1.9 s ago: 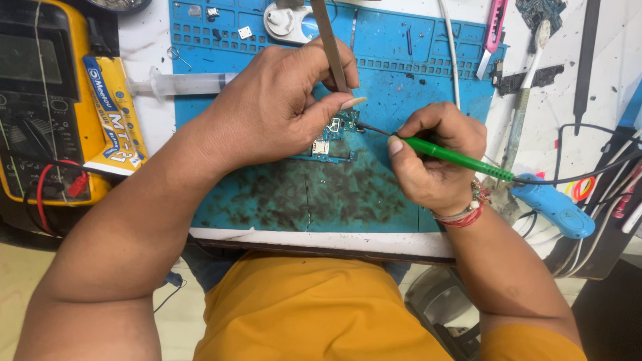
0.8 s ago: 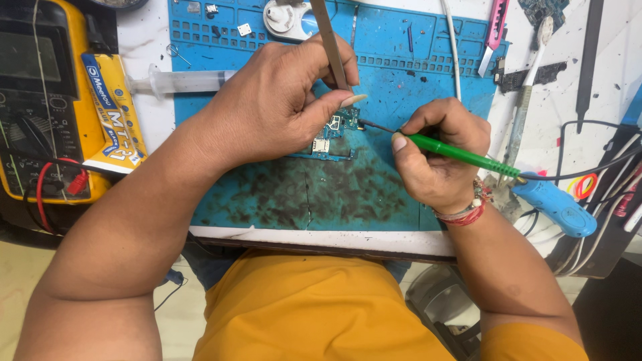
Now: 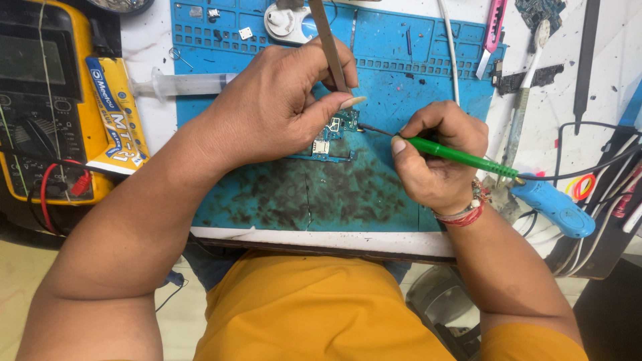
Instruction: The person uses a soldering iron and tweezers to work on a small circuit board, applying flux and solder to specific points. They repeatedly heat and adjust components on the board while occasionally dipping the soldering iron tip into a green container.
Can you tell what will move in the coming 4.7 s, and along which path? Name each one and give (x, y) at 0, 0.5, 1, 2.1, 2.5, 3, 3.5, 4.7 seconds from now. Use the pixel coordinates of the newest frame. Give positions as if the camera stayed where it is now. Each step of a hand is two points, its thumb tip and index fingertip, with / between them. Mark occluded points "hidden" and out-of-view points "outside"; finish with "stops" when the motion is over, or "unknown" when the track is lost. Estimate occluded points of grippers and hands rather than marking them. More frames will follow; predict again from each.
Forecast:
green soldering iron: (442, 151) (444, 148) (438, 146) (479, 113) (521, 116) (453, 146) (442, 146) (440, 145)
right hand: (399, 134)/(413, 134) (405, 132)/(417, 130) (406, 124)/(419, 126) (455, 96)/(458, 96) (492, 94)/(494, 95) (417, 130)/(423, 130) (403, 130)/(412, 131) (402, 130)/(412, 131)

